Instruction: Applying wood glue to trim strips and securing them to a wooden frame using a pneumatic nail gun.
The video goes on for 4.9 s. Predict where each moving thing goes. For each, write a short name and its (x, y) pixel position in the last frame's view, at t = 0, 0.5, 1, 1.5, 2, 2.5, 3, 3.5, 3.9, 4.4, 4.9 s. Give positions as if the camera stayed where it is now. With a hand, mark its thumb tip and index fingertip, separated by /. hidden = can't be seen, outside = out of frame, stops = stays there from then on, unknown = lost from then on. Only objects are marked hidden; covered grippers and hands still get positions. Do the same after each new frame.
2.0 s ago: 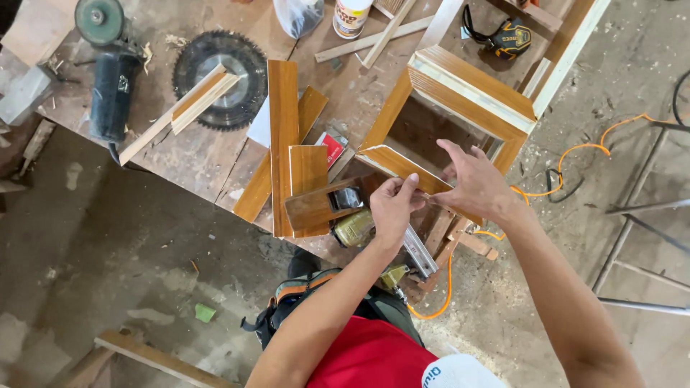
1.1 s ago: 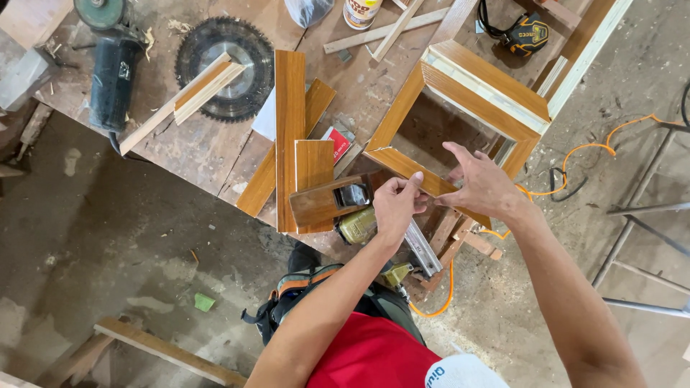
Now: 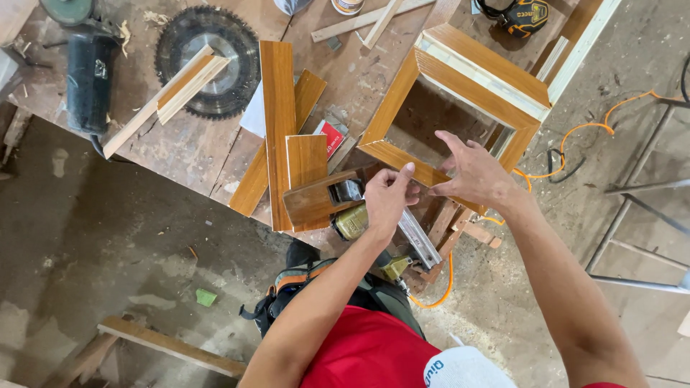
mitered wooden trim strip: (419, 174) (425, 171) (426, 168) (425, 167) (421, 167) (425, 168) (427, 172) (431, 186) (439, 174) stops
olive-green pneumatic nail gun: (369, 231) (369, 231) (369, 231) (369, 231) (369, 231) (369, 231) (369, 231) (372, 238) (375, 243) (396, 358) (362, 370)
wooden hand plane: (332, 194) (332, 194) (332, 194) (332, 194) (332, 194) (332, 194) (332, 194) (332, 194) (332, 194) (355, 188) (366, 207)
left hand: (411, 166)/(409, 183) (365, 142)/(356, 132) (367, 142)/(363, 136) (366, 143)/(364, 136) (369, 146)/(362, 137) (368, 148)/(360, 138) (376, 140)/(364, 138) (370, 151)/(356, 144) (388, 124)/(394, 117) (354, 189)/(361, 183) (338, 225)/(372, 209)
right hand: (435, 196)/(438, 132) (434, 193)/(443, 132) (434, 192)/(442, 132) (434, 193)/(440, 133) (433, 193)/(439, 131) (407, 195)/(420, 167) (375, 248)/(383, 231) (365, 261)/(393, 231) (357, 255)/(394, 233) (351, 335)/(353, 347) (333, 365)/(354, 345)

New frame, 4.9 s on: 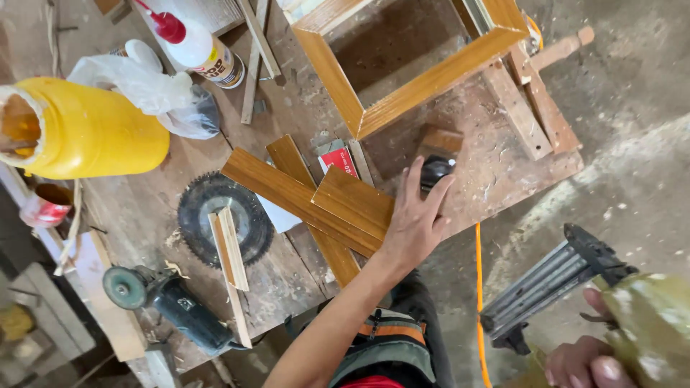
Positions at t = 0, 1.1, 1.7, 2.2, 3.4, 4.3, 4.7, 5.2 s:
mitered wooden trim strip: (440, 79) (482, 45) (485, 51) (488, 49) (485, 74) (486, 84) (492, 81) (496, 78)
olive-green pneumatic nail gun: (636, 318) (455, 201) (440, 192) (443, 187) (465, 165) (455, 152) (448, 139) (446, 137)
wooden hand plane: (431, 185) (497, 171) stops
left hand: (436, 217)/(443, 175) (405, 91)/(417, 25) (409, 113)/(406, 83) (413, 109)/(413, 82) (427, 134)/(426, 105) (434, 132)/(437, 108) (436, 129)/(445, 102) (434, 126)/(447, 97)
right hand: (595, 344)/(594, 299) (466, 206)/(432, 187) (448, 196)/(421, 178) (448, 192)/(420, 174) (435, 192)/(438, 182) (429, 186)/(433, 175) (423, 176)/(432, 178) (417, 171)/(436, 176)

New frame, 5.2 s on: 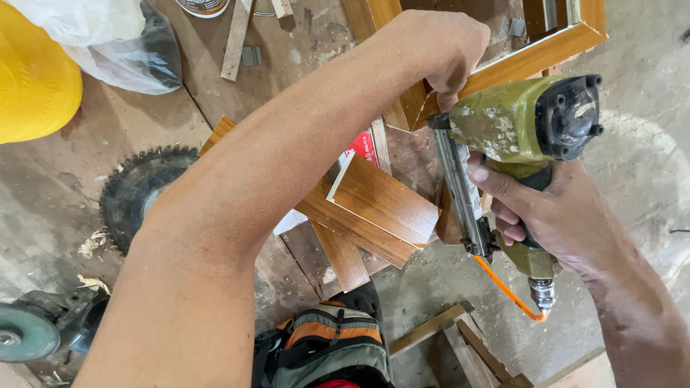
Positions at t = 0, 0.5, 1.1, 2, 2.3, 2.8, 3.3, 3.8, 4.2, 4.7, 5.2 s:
mitered wooden trim strip: (513, 67) (517, 62) (512, 61) (533, 47) (535, 48) (527, 47) (515, 53) (515, 53) (520, 14) (518, 4) (500, 11)
olive-green pneumatic nail gun: (505, 140) (509, 138) (498, 137) (506, 242) (505, 241) (501, 237) (495, 242) (494, 245) (462, 205) (427, 173) (425, 163)
left hand: (440, 112)/(449, 79) (440, 108)/(448, 78) (430, 103)/(436, 81) (408, 116)/(413, 78) (407, 116)/(410, 78) (409, 112)/(420, 44) (390, 99)/(403, 52) (416, 49)/(428, 16) (444, 35)/outside (437, 48)/outside (424, 49)/outside
right hand: (472, 177)/(479, 177) (475, 172)/(481, 179) (465, 179)/(484, 192) (485, 265)/(468, 241) (489, 260)/(469, 238) (488, 256)/(463, 235) (486, 260)/(462, 241) (486, 259)/(459, 242) (462, 218)/(436, 204) (428, 184)/(404, 163) (427, 177)/(400, 154)

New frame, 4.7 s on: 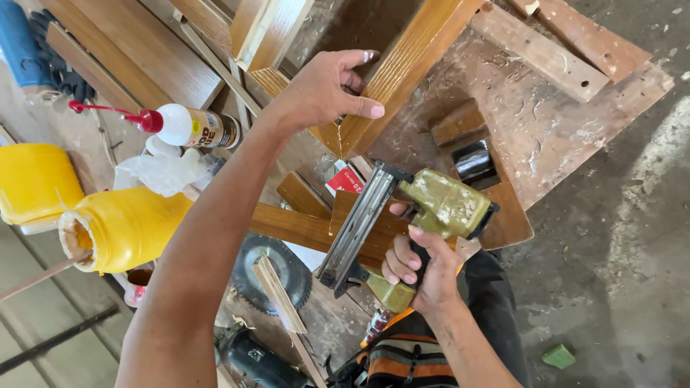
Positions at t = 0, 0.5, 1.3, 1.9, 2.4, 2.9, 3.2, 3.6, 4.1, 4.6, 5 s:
mitered wooden trim strip: (415, 59) (418, 65) (413, 70) (413, 76) (409, 79) (407, 81) (405, 83) (403, 85) (409, 80) (380, 81) (374, 106)
olive-green pneumatic nail gun: (420, 218) (414, 209) (406, 208) (406, 212) (406, 213) (404, 212) (404, 213) (403, 212) (407, 213) (607, 303) outside
left hand: (382, 115)/(380, 59) (386, 115)/(369, 45) (386, 117)/(369, 41) (387, 119)/(369, 43) (384, 117)/(364, 41) (381, 119)/(362, 43) (381, 120)/(361, 44) (380, 121)/(363, 48) (379, 117)/(356, 37) (345, 125)/(332, 52) (366, 145)/(349, 74)
right hand: (417, 229)/(394, 211) (409, 223)/(388, 205) (404, 223)/(382, 206) (402, 226)/(382, 211) (402, 228)/(380, 211) (399, 228)/(378, 211) (398, 228)/(377, 212) (395, 228)/(375, 213) (406, 217)/(380, 214) (587, 319)/(543, 281) (670, 324)/(660, 275)

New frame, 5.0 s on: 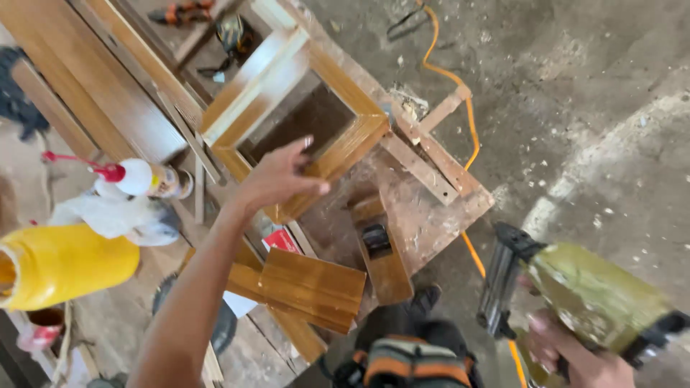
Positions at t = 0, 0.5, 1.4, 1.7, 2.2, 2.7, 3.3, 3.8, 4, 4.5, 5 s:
mitered wooden trim strip: (336, 162) (342, 172) (343, 183) (342, 179) (342, 182) (345, 177) (338, 179) stops
olive-green pneumatic nail gun: (577, 296) (506, 233) (491, 166) (471, 119) (427, 112) (404, 109) (393, 109) (391, 111) (394, 111) (395, 111) (391, 115)
left hand: (327, 191)/(312, 135) (381, 150)/(348, 132) (383, 154)/(343, 133) (390, 150)/(343, 123) (393, 148)/(341, 125) (382, 149)/(348, 121) (373, 148)/(332, 122) (373, 144)/(333, 124) stops
right hand: (538, 316)/(530, 284) (486, 262)/(474, 238) (481, 201)/(486, 203) (463, 154)/(473, 157) (425, 139)/(439, 140) (407, 137)/(435, 138) (399, 137)/(418, 133) (396, 139)/(417, 139) (401, 139)/(423, 140) (404, 141)/(421, 140) (397, 140)/(419, 140)

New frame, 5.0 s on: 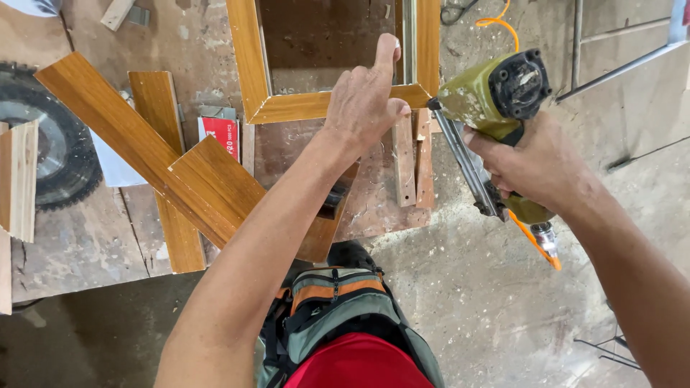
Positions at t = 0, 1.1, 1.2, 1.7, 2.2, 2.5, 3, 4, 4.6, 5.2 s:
mitered wooden trim strip: (339, 103) (364, 101) (375, 99) (395, 89) (378, 105) (372, 105) (368, 104) (369, 106) (341, 84) (341, 84)
olive-green pneumatic nail gun: (483, 108) (490, 245) (483, 242) (491, 216) (456, 138) (440, 126) (426, 112) (467, 166) (514, 244) (515, 180)
left hand: (406, 101)/(398, 53) (422, 111)/(409, 52) (428, 109)/(417, 50) (386, 87)/(375, 35) (365, 119)/(371, 67) (364, 121)/(370, 63) (361, 121)/(367, 64) (351, 116)/(355, 47) (362, 70)/(335, 29) (390, 82)/(352, 50)
right hand: (466, 137)/(482, 153) (471, 260)/(460, 244) (465, 258)/(455, 243) (491, 227)/(467, 213) (437, 171)/(437, 163) (415, 158)/(419, 153) (405, 143)/(416, 150) (433, 195)/(447, 208) (507, 268)/(509, 263) (509, 204)/(510, 200)

